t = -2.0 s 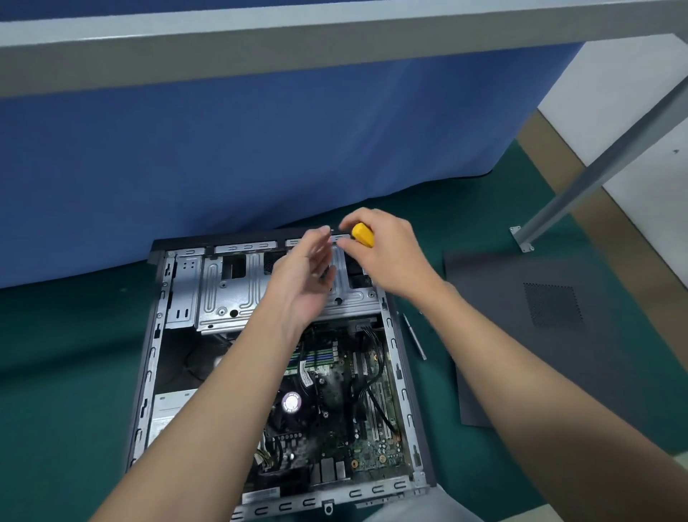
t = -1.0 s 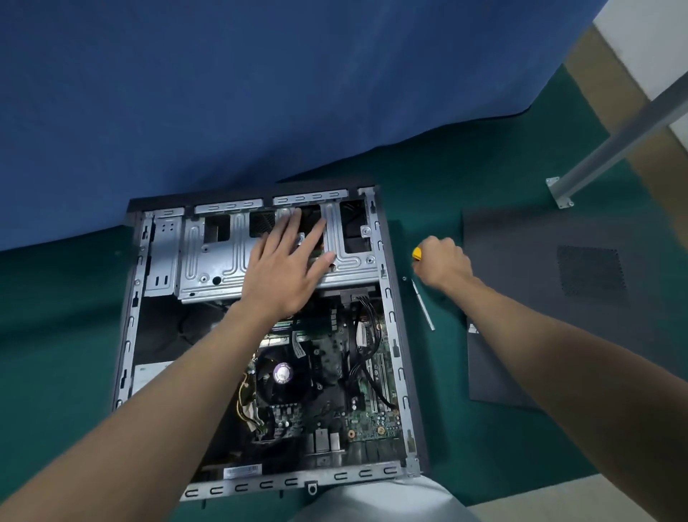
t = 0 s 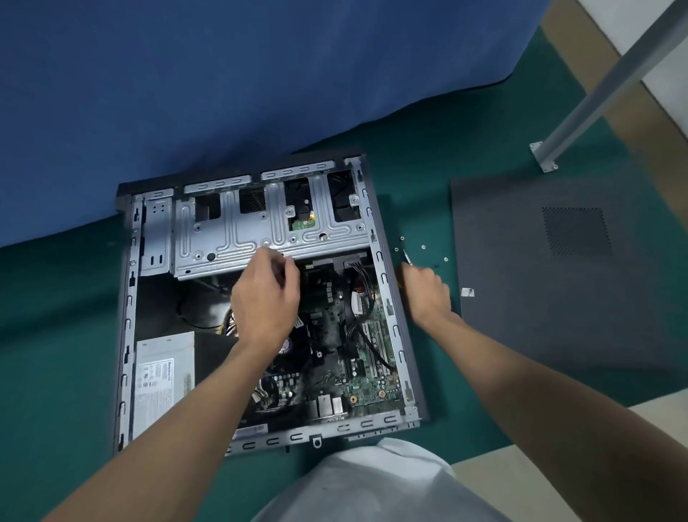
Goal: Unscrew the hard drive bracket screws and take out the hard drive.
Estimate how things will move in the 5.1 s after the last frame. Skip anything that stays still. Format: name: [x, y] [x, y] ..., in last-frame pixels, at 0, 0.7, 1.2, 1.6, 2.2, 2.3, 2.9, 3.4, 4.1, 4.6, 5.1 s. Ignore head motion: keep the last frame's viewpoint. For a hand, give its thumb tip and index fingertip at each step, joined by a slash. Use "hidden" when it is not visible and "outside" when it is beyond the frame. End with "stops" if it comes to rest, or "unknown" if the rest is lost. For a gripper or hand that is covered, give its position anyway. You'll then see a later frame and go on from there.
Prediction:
yellow-handled screwdriver: [404, 286] hidden hidden hidden [419, 311] stops
hard drive with green circuit board: [306, 219] [304, 220] [323, 259] [327, 267] [330, 312] [319, 319] [236, 314] [222, 247] [250, 225] [225, 216] [216, 211]
black SATA data cable: [371, 347] [371, 347] [371, 347] [371, 347] [371, 347] [371, 347] [371, 347] [371, 347] [371, 338] [367, 331] hidden
black drive power cable with white tag: [346, 307] [346, 307] [346, 307] [346, 307] hidden hidden hidden hidden hidden hidden [303, 276]
left hand: [288, 257]/[283, 266] [286, 271]/[276, 267] [304, 275]/[293, 260] [325, 270]/[309, 266] [326, 301]/[328, 301] [314, 306]/[314, 305] [277, 296]/[261, 300] [252, 248]/[244, 242] [279, 221]/[250, 219] [257, 208]/[223, 212] [254, 205]/[230, 204]
right hand: [424, 285]/[409, 281] [377, 226]/[384, 236] [376, 226]/[386, 234] [377, 225]/[385, 233] [379, 235]/[390, 243] [379, 234]/[390, 245] [317, 249]/[333, 279] [301, 247]/[310, 273] [317, 249]/[313, 269] [322, 252]/[311, 266] [280, 234]/[288, 264]

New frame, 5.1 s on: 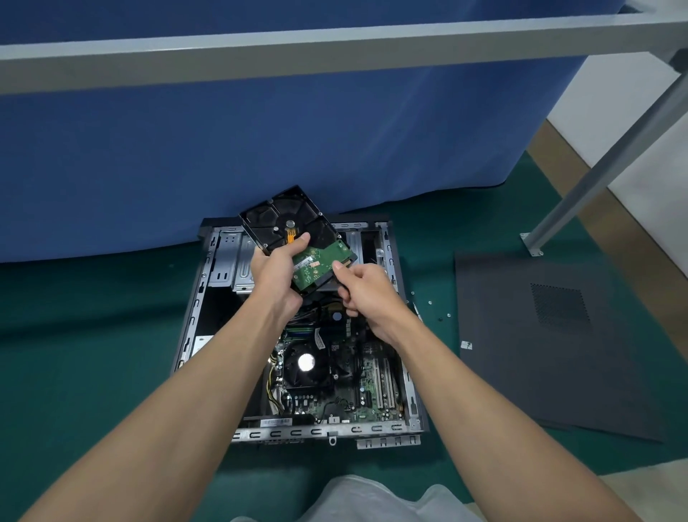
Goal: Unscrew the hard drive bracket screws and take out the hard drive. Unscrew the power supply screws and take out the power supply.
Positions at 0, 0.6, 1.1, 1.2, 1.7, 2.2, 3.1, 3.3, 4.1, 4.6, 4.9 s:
hard drive with green circuit board: [297, 238] [311, 245] [348, 239] [368, 237] [464, 279] [480, 302] stops
black SATA data cable: hidden hidden hidden hidden hidden hidden [341, 364] [341, 364] [363, 324] [370, 361] [373, 361]
black drive power cable with white tag: [340, 298] [350, 297] hidden hidden hidden hidden hidden hidden [340, 356] stops
left hand: [317, 240]/[297, 239] [329, 244]/[302, 248] [344, 214]/[323, 240] [346, 205]/[367, 232] [396, 243]/[385, 239] [379, 266]/[369, 244] [343, 291]/[336, 260] [332, 294]/[329, 261] [322, 284]/[333, 263] stops
right hand: [331, 262]/[332, 285] [351, 265]/[350, 289] [370, 246]/[401, 223] [363, 253]/[399, 225] [443, 297]/[489, 266] [458, 325]/[498, 295] [356, 357]/[355, 349] [368, 367]/[356, 361] [358, 327]/[355, 332] [361, 334]/[364, 332] [360, 330]/[363, 329]

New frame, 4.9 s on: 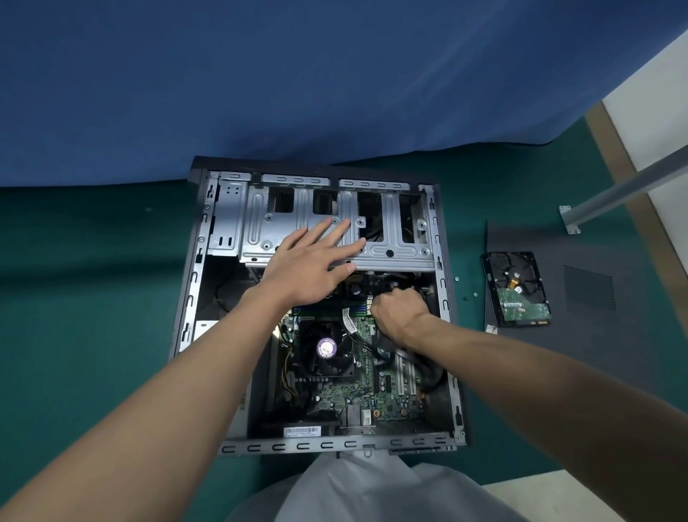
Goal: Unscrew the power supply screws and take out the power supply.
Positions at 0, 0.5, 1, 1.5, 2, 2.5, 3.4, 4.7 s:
black SATA data cable: [398, 347] [395, 335] [396, 346] [412, 235] [550, 248] [568, 276] [563, 273] [563, 273]
black drive power cable with white tag: [361, 338] [361, 338] [361, 338] [361, 338] [361, 338] [361, 338] [376, 313] [361, 322]
left hand: [354, 259]/[366, 233] [354, 260]/[366, 235] [353, 260]/[365, 235] [379, 262]/[380, 239] [392, 272]/[391, 236] [378, 275]/[386, 236] [314, 268]/[331, 229] [323, 268]/[327, 226]
right hand: [384, 310]/[385, 306] [382, 306]/[386, 305] [384, 304]/[381, 301] [502, 244]/[497, 247] [557, 300]/[543, 290] [535, 327]/[529, 318] [389, 288]/[382, 281] [333, 279]/[333, 272]

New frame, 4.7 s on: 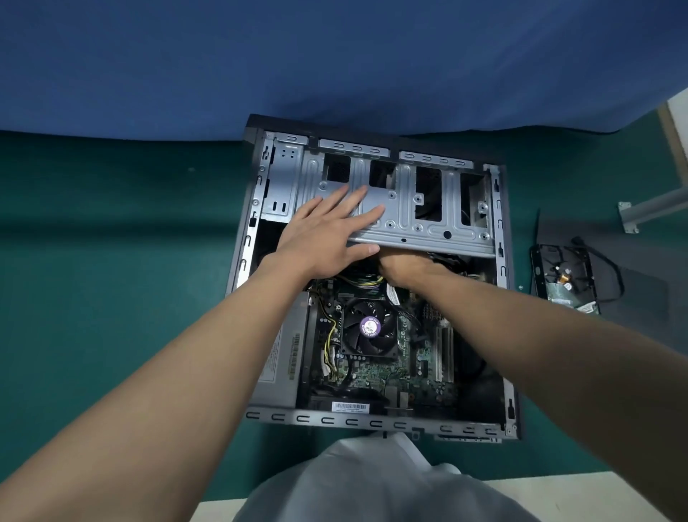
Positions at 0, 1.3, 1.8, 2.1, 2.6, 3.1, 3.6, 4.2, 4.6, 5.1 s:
black drive power cable with white tag: [400, 305] [399, 303] [397, 304] [398, 308] [424, 326] [589, 225] [636, 248] outside outside [617, 330]
left hand: [377, 244]/[383, 200] [377, 232]/[384, 201] [377, 232]/[385, 201] [377, 234]/[383, 203] [386, 230]/[386, 204] [571, 226]/[525, 290] [585, 169]/[561, 204] [551, 105]/[597, 155] [517, 255]/[494, 206] [519, 257]/[496, 206]
right hand: [378, 257]/[376, 251] [379, 256]/[375, 260] [379, 262]/[374, 254] [384, 265]/[374, 255] [438, 259]/[424, 269] [587, 255]/[602, 228] [612, 236]/[524, 238] outside/[666, 197] [683, 225]/outside [574, 307]/[601, 291]

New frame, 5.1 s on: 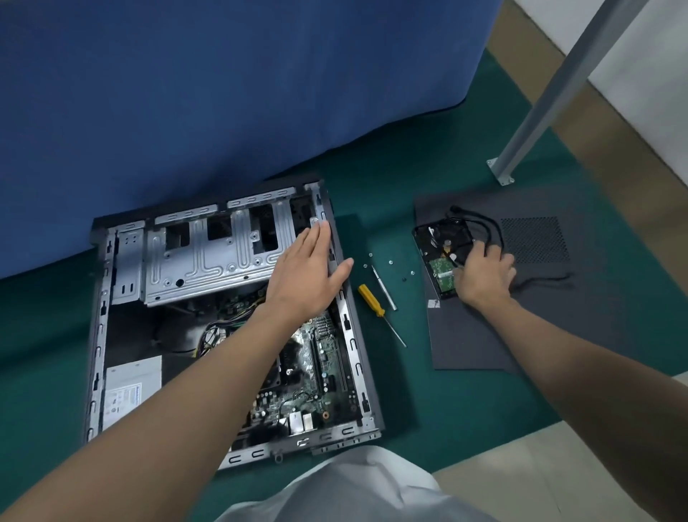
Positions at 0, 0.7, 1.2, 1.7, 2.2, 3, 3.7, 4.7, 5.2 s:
yellow-handled screwdriver: [380, 312] [373, 307] [370, 272] [313, 324] outside outside outside outside outside
left hand: [348, 256]/[321, 218] [315, 256]/[313, 235] [298, 269]/[302, 253] [221, 289]/[235, 291] [79, 425]/[94, 427] [101, 496]/outside [99, 501]/[133, 492] [98, 501]/[130, 495] [123, 512]/[121, 512]
right hand: [460, 275]/[479, 251] [383, 285]/[386, 276] [377, 269]/[380, 257] [324, 285]/[347, 297] [165, 502]/[171, 470] outside outside outside outside

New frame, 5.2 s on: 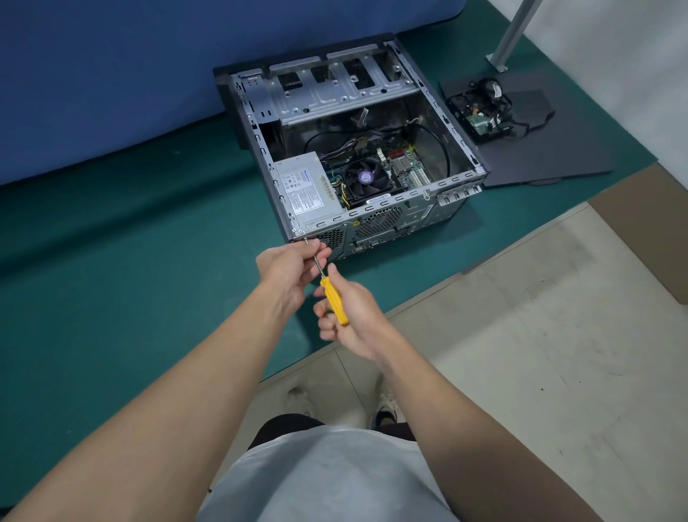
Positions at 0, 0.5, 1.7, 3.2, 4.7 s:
right hand: [325, 266]/[317, 296] [326, 285]/[336, 293] [314, 289]/[312, 303] [315, 294]/[318, 293] [325, 294]/[333, 294]

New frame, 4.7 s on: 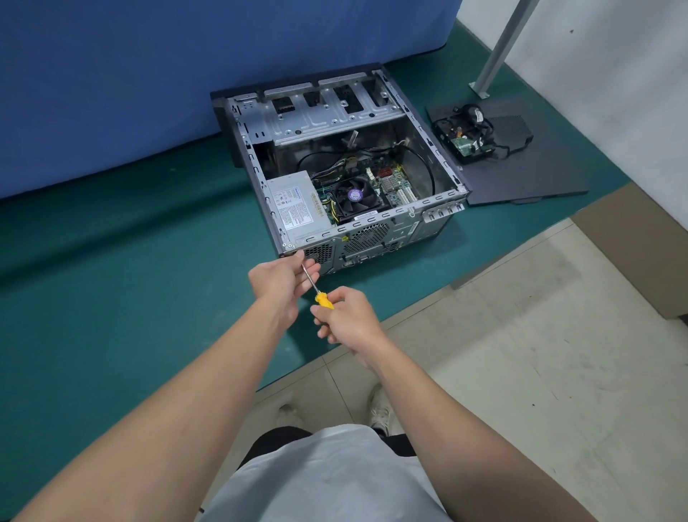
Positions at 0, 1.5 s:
yellow-handled screwdriver: [320, 296] [448, 147]
left hand: [303, 257]/[306, 261] [406, 129]/[378, 111]
right hand: [313, 307]/[321, 307] [444, 153]/[446, 157]

